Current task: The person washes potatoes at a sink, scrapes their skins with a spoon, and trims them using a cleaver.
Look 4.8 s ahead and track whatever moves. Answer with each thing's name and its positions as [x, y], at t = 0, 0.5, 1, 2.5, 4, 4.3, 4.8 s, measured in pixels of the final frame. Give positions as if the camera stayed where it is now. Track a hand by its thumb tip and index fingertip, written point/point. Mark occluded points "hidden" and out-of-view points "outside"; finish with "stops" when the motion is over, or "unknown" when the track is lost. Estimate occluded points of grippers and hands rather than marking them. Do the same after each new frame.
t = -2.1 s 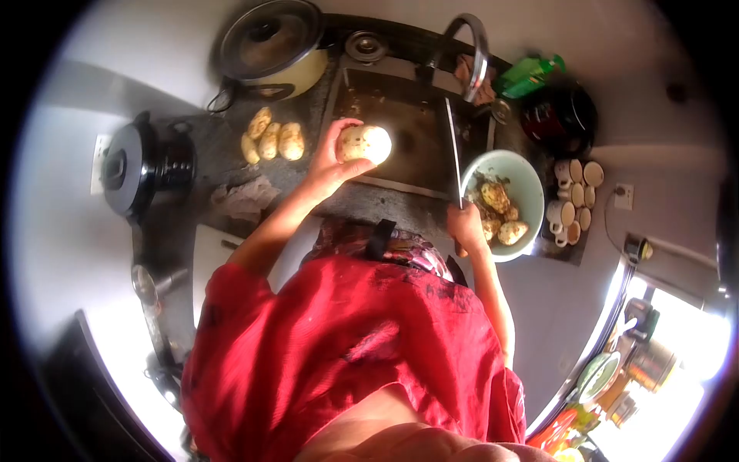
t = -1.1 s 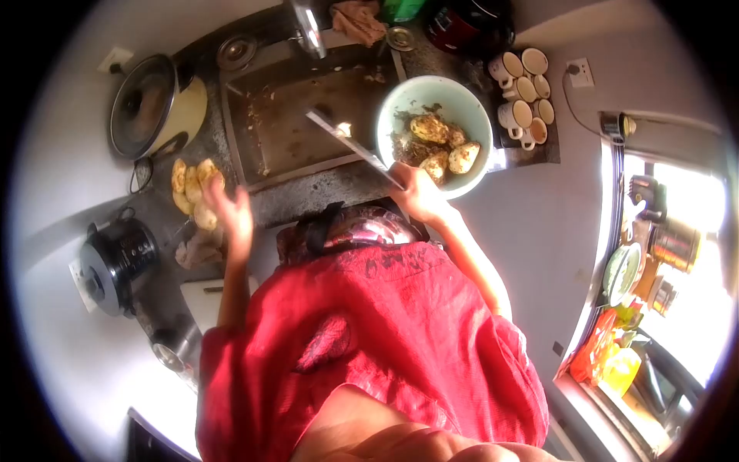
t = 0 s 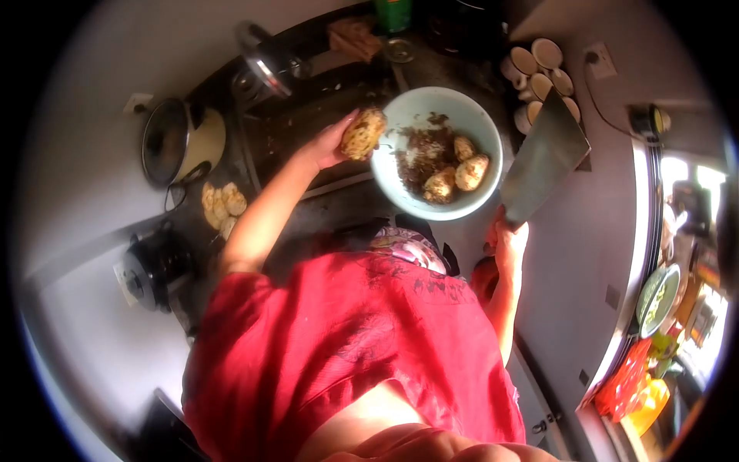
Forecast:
steel cleaver: [545, 157] [493, 157] [481, 151] [270, 197] [301, 139] [275, 152] [249, 192]
large oblong potato: [363, 134] [368, 131] [372, 129] [280, 167] [240, 180] [250, 174] [261, 155]
left hand: [356, 111]/[380, 123] [313, 130]/[305, 125] [357, 133]/[358, 130] [269, 190]/[278, 169] [234, 191]/[243, 165] [236, 181]/[249, 156] [244, 194]/[254, 170]
right hand: [501, 211]/[498, 223] [457, 220]/[451, 217] [445, 220]/[439, 219] [337, 213]/[333, 185] [334, 178]/[342, 174] [302, 185]/[309, 173] [305, 197]/[301, 173]

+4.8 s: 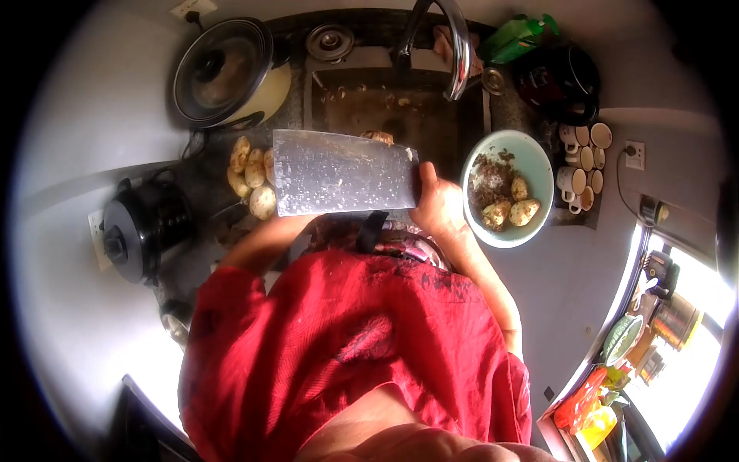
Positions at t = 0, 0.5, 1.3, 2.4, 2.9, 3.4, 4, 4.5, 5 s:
steel cleaver: [345, 173] [372, 149] [344, 170] [334, 190] [344, 180] [343, 181] [420, 129] [352, 172] [397, 139]
large oblong potato: [376, 137] [360, 180] [376, 139] [370, 146] [378, 150] [380, 149] [359, 158] [374, 146] [355, 158]
left hand: [354, 177]/[362, 151] [352, 163]/[366, 143] [328, 145]/[351, 141] [347, 157]/[353, 142] [362, 174]/[371, 150] [348, 158]/[368, 145] [372, 184]/[361, 139] [365, 169]/[366, 143] [360, 159]/[356, 140]
right hand: [418, 202]/[424, 176] [415, 194]/[422, 179] [420, 202]/[424, 181] [413, 215]/[418, 187] [422, 209]/[426, 184] [423, 209]/[427, 189] [432, 189]/[432, 185] [425, 204]/[428, 184] [427, 195]/[428, 187]

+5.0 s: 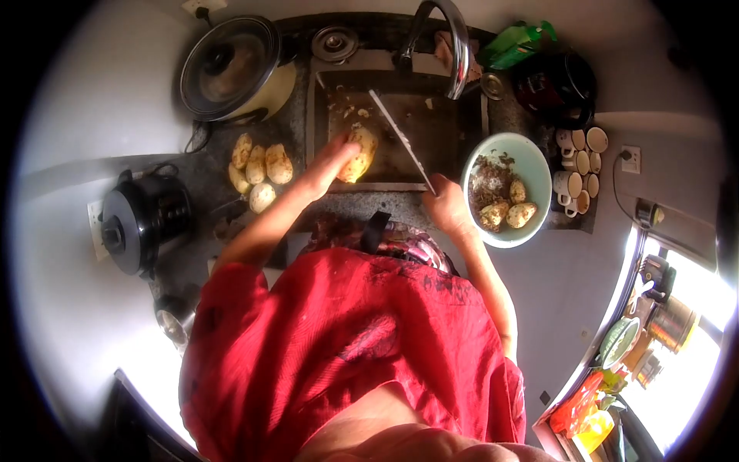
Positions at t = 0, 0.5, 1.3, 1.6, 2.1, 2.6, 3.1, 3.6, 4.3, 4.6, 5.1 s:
steel cleaver: [400, 137] [341, 185] [367, 155] [342, 173] [399, 139] [364, 164] [387, 145] [337, 198] [358, 174] [404, 133] [349, 178]
large oblong potato: [358, 154] [379, 150] [380, 146] [380, 145] [360, 154] [358, 155] [356, 157] [376, 145] [385, 145] [370, 164] [378, 144]
left hand: [363, 155]/[360, 136] [370, 162]/[383, 144] [362, 166]/[366, 141] [356, 150]/[371, 137] [368, 171]/[361, 144] [371, 180]/[372, 149] [377, 172]/[369, 132] [368, 136]/[388, 138] [365, 145]/[376, 132] [359, 129]/[380, 143] [376, 142]/[373, 130]
right hand: [427, 192]/[429, 184] [418, 209]/[422, 189] [421, 200]/[429, 181] [417, 204]/[422, 186] [431, 189]/[439, 175] [429, 196]/[432, 179] [432, 202]/[436, 189] [421, 218]/[428, 193] [427, 203]/[431, 187] [437, 187]/[448, 176] [418, 211]/[420, 189]

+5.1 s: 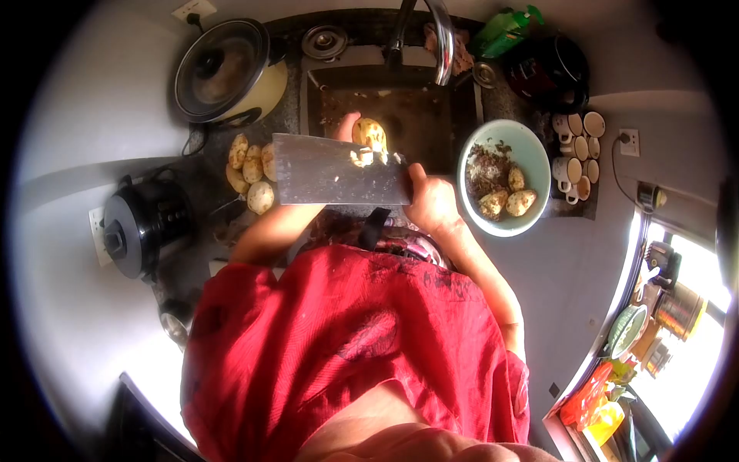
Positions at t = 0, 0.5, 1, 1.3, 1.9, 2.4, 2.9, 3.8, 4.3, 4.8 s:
steel cleaver: [342, 171] [367, 154] [349, 160] [403, 129] [353, 168] [357, 158] [375, 154] [359, 148] [411, 127] [348, 159]
large oblong potato: [369, 136] [371, 132] [374, 131] [374, 153] [373, 133] [369, 130] [366, 124] [377, 124] [358, 145] [372, 136]
left hand: [367, 134]/[364, 123] [358, 122]/[360, 112] [354, 121]/[374, 127] [357, 123]/[381, 128] [353, 122]/[366, 135] [353, 119]/[370, 117] [349, 112]/[365, 118] [355, 113]/[381, 124] [345, 113]/[367, 127] [352, 141]/[365, 131]
right hand: [412, 200]/[414, 178] [420, 192]/[423, 177] [415, 190]/[420, 174] [432, 177]/[438, 166] [424, 197]/[426, 176] [415, 196]/[420, 180] [423, 193]/[427, 175] [423, 186]/[427, 170] [432, 177]/[436, 169] [414, 193]/[419, 174]

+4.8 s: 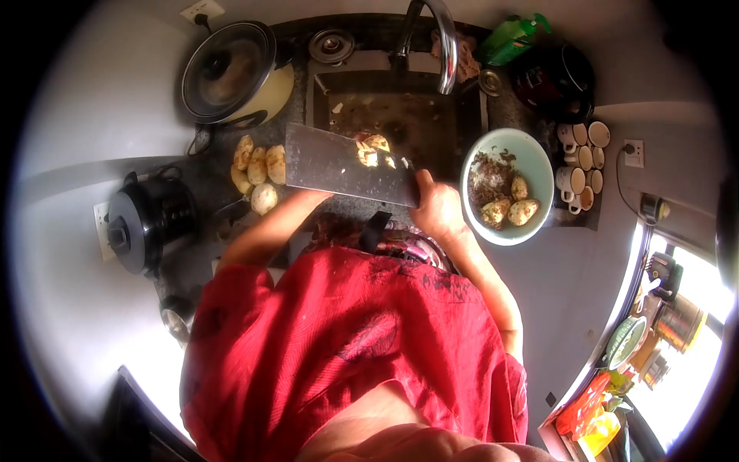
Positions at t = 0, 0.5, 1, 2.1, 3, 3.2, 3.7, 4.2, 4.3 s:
steel cleaver: [351, 165] [417, 128] [351, 167] [366, 162] [394, 150] [349, 167] [412, 133] [362, 160] [393, 138]
large oblong potato: [375, 143] [361, 155] [381, 145] [384, 144] [373, 161] [388, 141] [370, 155] [382, 140] [372, 163]
left hand: [355, 148]/[369, 137] [370, 156]/[377, 135] [356, 149]/[369, 141] [366, 151]/[379, 139] [367, 130]/[386, 134] [367, 132]/[386, 141] [358, 127]/[378, 138] [356, 135]/[374, 136] [363, 133]/[378, 138]
right hand: [416, 201]/[421, 182] [430, 185]/[431, 183] [416, 203]/[423, 185] [424, 203]/[429, 185] [423, 199]/[429, 191] [415, 204]/[423, 185] [434, 187]/[440, 177] [424, 197]/[430, 182] [435, 183]/[441, 175]

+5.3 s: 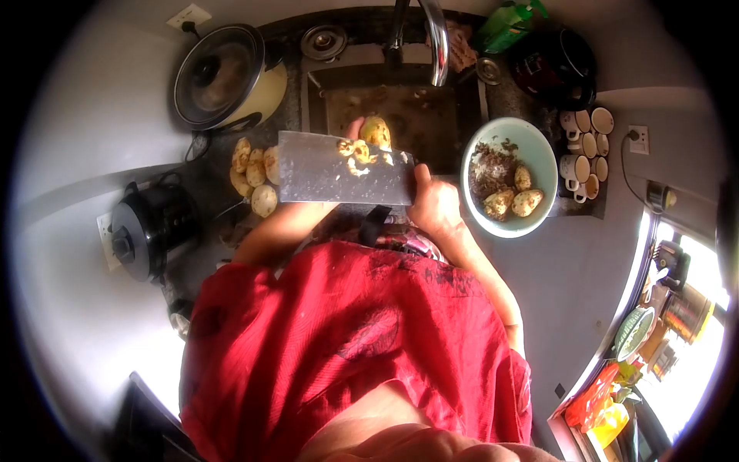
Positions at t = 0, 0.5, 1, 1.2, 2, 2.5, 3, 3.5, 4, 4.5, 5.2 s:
steel cleaver: [346, 170] [380, 148] [365, 156] [394, 127] [348, 175] [365, 161] [397, 138] [412, 124] [404, 133] [364, 131] hidden
large oblong potato: [375, 134] [361, 154] [368, 154] [371, 154] [377, 135] [362, 128] [353, 146] [357, 157] [334, 153] [241, 183] [236, 196]
left hand: [362, 131]/[374, 127] [349, 114]/[379, 117] [362, 133]/[378, 128] [354, 129]/[381, 136] [362, 128]/[384, 131] [348, 128]/[362, 123] [336, 125]/[362, 129] [338, 134]/[364, 140] [321, 136]/[334, 124] [245, 180]/[232, 174] [318, 147]/[325, 142]
right hand: [416, 199]/[419, 178] [421, 192]/[426, 178] [429, 190]/[433, 176] [436, 177]/[445, 170] [418, 201]/[422, 178] [416, 193]/[420, 174] [422, 184]/[424, 175] [425, 179]/[427, 181] [421, 189]/[422, 200] [394, 168]/[402, 175] [424, 181]/[425, 177]

